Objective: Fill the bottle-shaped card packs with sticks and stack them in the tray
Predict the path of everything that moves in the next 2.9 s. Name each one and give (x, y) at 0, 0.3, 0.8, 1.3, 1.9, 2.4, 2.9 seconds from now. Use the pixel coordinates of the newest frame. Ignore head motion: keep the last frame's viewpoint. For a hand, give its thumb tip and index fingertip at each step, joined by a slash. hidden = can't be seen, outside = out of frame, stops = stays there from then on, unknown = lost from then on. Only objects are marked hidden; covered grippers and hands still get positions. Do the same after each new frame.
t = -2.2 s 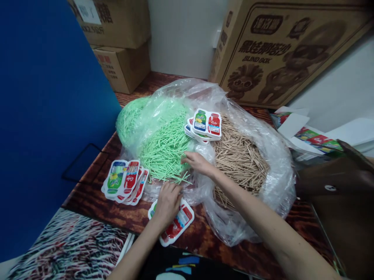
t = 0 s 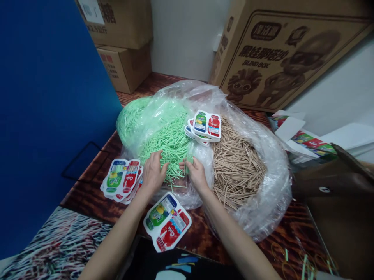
empty bottle-shaped card pack: (168, 222) (168, 222) (168, 222) (168, 222) (171, 225) (174, 230) hidden
small bunch of green sticks: (189, 160) (188, 160) (188, 179) (189, 168) (193, 177) (197, 184) (200, 187)
left hand: (166, 164)/(165, 157) (178, 190)/(180, 191) (176, 185)/(177, 188) (169, 170)/(168, 167) (161, 208)/(158, 208) (162, 212)/(161, 210) unknown
right hand: (186, 161)/(185, 161) (186, 162)/(185, 163) (188, 179)/(185, 178) (187, 170)/(183, 170) (189, 178)/(182, 175) (192, 185)/(185, 181) (196, 186)/(188, 183)

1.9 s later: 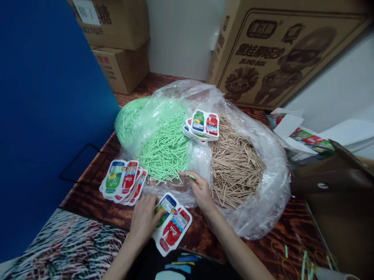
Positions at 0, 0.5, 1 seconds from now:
small bunch of green sticks: (191, 177) (195, 183) (198, 185)
right hand: (187, 178)/(180, 175) (191, 184)/(183, 181) (194, 185)/(187, 182)

